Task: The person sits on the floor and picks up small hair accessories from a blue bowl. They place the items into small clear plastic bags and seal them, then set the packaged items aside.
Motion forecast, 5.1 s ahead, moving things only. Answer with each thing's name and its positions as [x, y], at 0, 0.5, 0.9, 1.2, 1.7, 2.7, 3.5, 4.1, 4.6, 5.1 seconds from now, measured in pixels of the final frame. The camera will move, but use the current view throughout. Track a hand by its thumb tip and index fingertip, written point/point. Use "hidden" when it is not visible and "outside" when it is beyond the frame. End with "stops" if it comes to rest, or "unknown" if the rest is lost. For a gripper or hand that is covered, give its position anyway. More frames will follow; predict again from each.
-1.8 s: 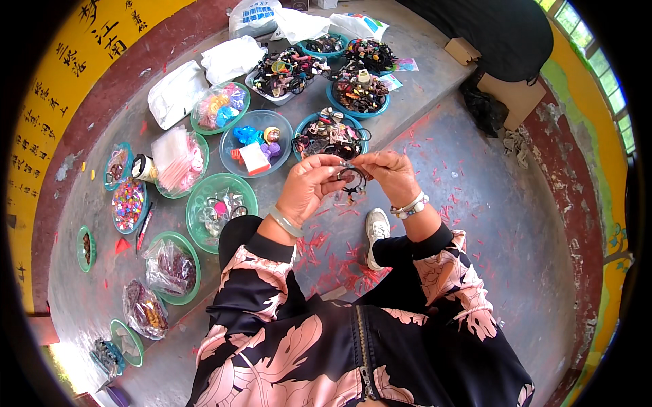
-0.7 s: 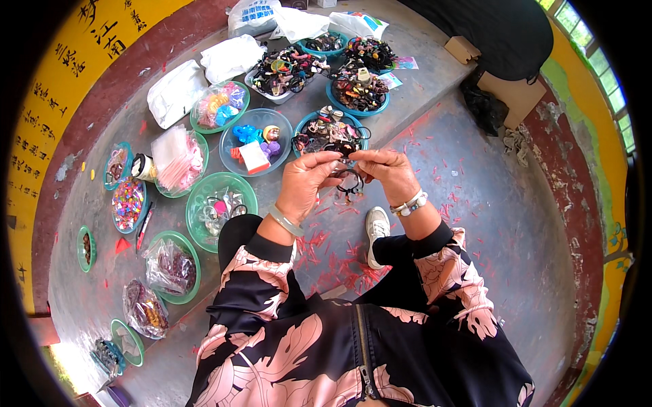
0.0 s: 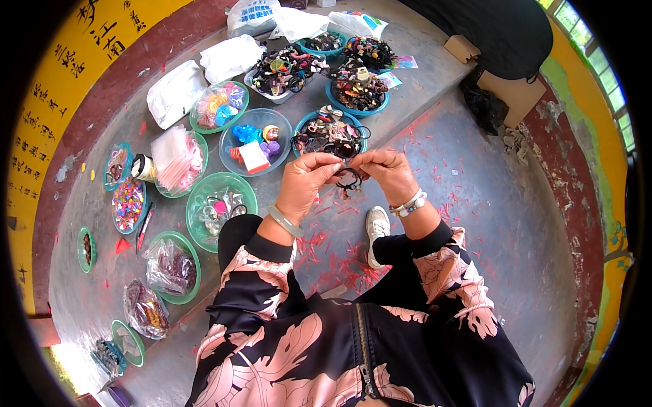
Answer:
small clear bag of black hair ties: [348, 179] [345, 176] [348, 179] [348, 178] [352, 188] [239, 198] [214, 208] [211, 208] stops
left hand: [334, 165]/[339, 158] [335, 167]/[337, 152] [335, 165]/[339, 156] [333, 163]/[338, 155] [350, 190]/[349, 180] [221, 206]/[226, 204] [218, 218]/[220, 217] [223, 159]/[231, 162] [250, 161]/[254, 160] [252, 159]/[251, 158]
right hand: [364, 165]/[354, 164] [354, 163]/[351, 160] [358, 164]/[356, 162] [360, 163]/[359, 161] [357, 180]/[356, 177] [363, 152]/[356, 155] [330, 171]/[327, 175] [332, 161]/[332, 174] [333, 165]/[331, 176] [322, 170]/[323, 179]

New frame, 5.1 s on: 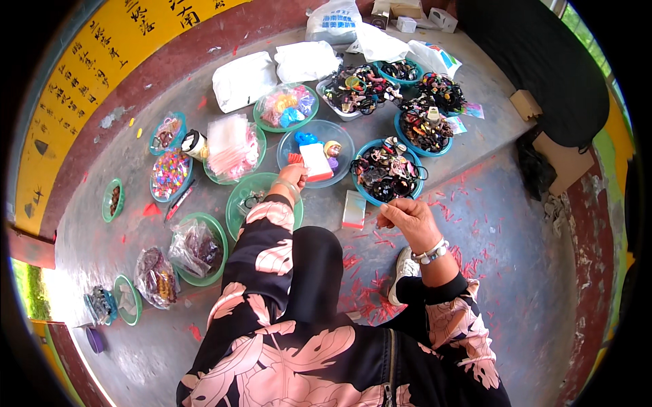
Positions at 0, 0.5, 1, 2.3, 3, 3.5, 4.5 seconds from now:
stack of clear bags with red edge: [316, 162] [399, 198] [388, 214] [386, 217] [386, 218] [389, 217] [391, 218]
left hand: [310, 169]/[309, 167] [384, 204]/[387, 197] [389, 200]/[395, 196] [387, 201]/[394, 197] [386, 201]/[394, 198] [389, 203]/[396, 200] [392, 207]/[399, 203]
right hand: [384, 207]/[381, 215] [418, 182]/[413, 181] [399, 196]/[399, 195] [400, 200]/[408, 203] [400, 201]/[408, 201] stops

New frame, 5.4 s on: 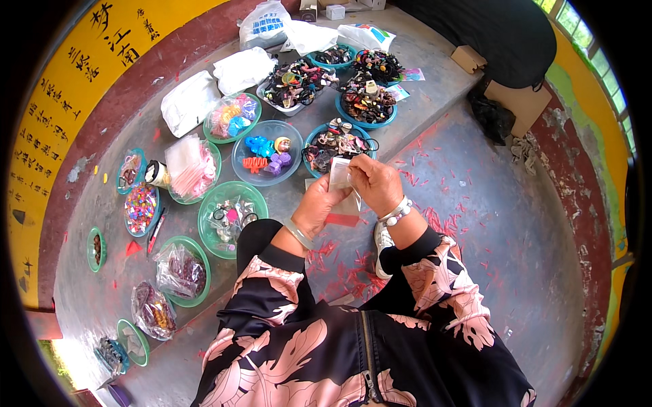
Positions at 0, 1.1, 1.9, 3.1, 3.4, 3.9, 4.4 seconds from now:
stack of clear bags with red edge: [343, 191] [339, 193] [279, 175] [276, 169] stops
single clear bag with red strip: hidden [366, 158] [352, 162] [331, 165] [330, 172] [343, 164] [339, 162]
left hand: [350, 188]/[350, 176] [345, 195]/[346, 179] [275, 170]/[274, 167] [321, 176]/[324, 176] [326, 177]/[328, 179] [319, 170]/[325, 175] [327, 180]/[331, 182]
right hand: [354, 171]/[355, 168] [377, 150]/[376, 153] [385, 146]/[381, 150] [351, 165]/[351, 160] [341, 181]/[341, 183] [354, 162]/[352, 164] [355, 161]/[352, 163]

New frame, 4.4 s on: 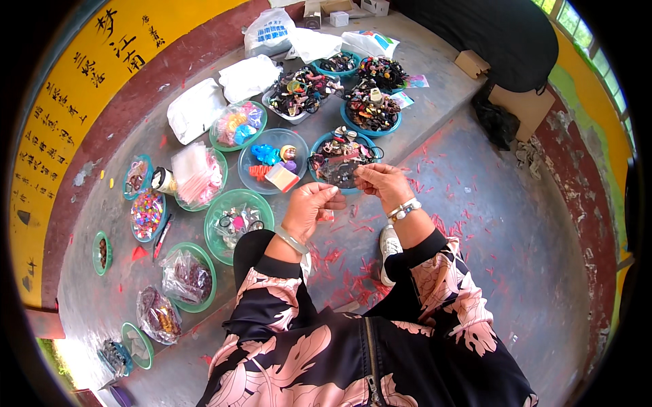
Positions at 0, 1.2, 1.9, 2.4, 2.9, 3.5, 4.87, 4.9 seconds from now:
single clear bag with red strip: [344, 171] [336, 179] [333, 177] [334, 175] [333, 175] [335, 176] [344, 194] [346, 196]
left hand: [333, 188]/[336, 190] [329, 185]/[333, 186] [335, 188]/[337, 188] [333, 187]/[338, 187] [335, 189]/[339, 187] [335, 189]/[337, 189] [338, 200]/[342, 191] [340, 201]/[344, 192]
right hand: [360, 170]/[357, 172] [347, 187]/[346, 187] [347, 191]/[348, 190] [347, 191]/[347, 190] [348, 189]/[348, 187] [348, 189]/[347, 182] [358, 188]/[353, 177] [359, 188]/[354, 177]

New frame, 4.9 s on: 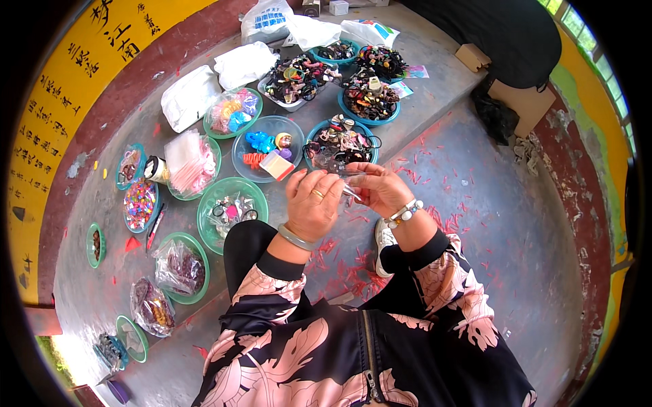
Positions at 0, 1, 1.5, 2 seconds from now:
single clear bag with red strip: [343, 185] [351, 198] [347, 202] [343, 206]
left hand: [337, 190]/[341, 181] [352, 201]/[357, 193] [343, 201]/[349, 199] [343, 203]/[343, 203]
right hand: [356, 177]/[351, 166] [357, 200]/[353, 169] stops

